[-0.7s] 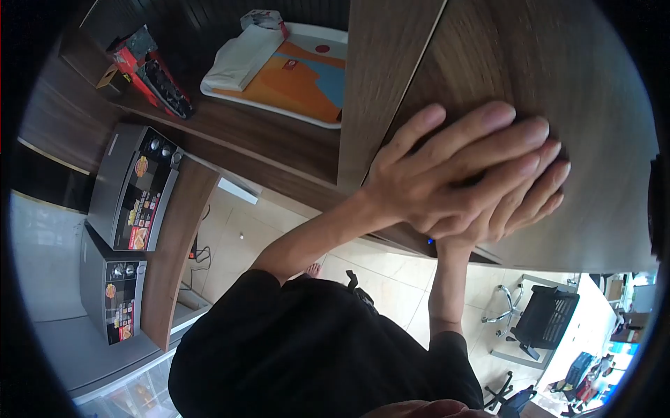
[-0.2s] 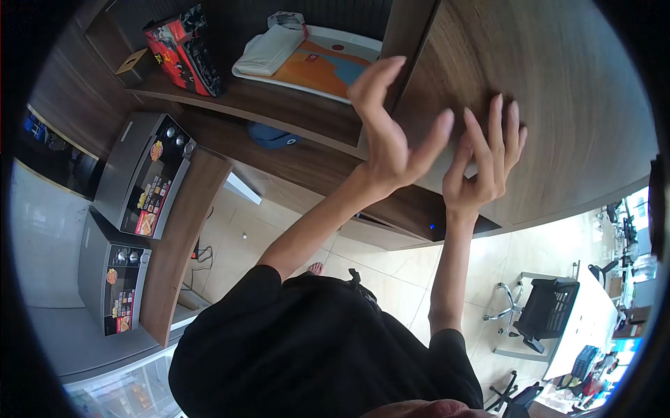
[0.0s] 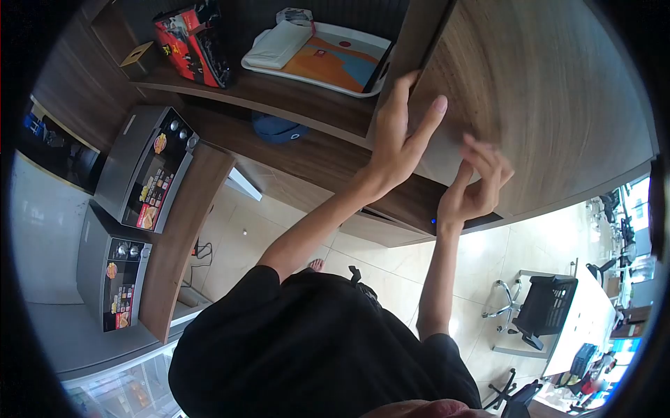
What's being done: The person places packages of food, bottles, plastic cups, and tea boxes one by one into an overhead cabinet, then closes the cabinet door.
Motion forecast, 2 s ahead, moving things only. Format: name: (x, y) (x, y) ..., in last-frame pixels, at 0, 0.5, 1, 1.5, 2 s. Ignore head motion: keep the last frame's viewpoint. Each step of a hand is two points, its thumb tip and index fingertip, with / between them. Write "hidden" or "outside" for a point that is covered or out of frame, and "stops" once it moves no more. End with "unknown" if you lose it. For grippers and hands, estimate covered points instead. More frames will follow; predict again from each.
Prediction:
dark wooden cabinet door: (544, 99) (557, 166) (574, 293) (571, 290) (576, 286)
left hand: (444, 104)/(429, 78) (433, 300)/(426, 202) (413, 384)/(462, 380) (444, 203)/(461, 179) (424, 152)/(441, 126)
right hand: (467, 152)/(461, 151) (461, 239)/(463, 227) (470, 311)/(473, 288) (477, 330)/(484, 312) (453, 285)/(451, 278)

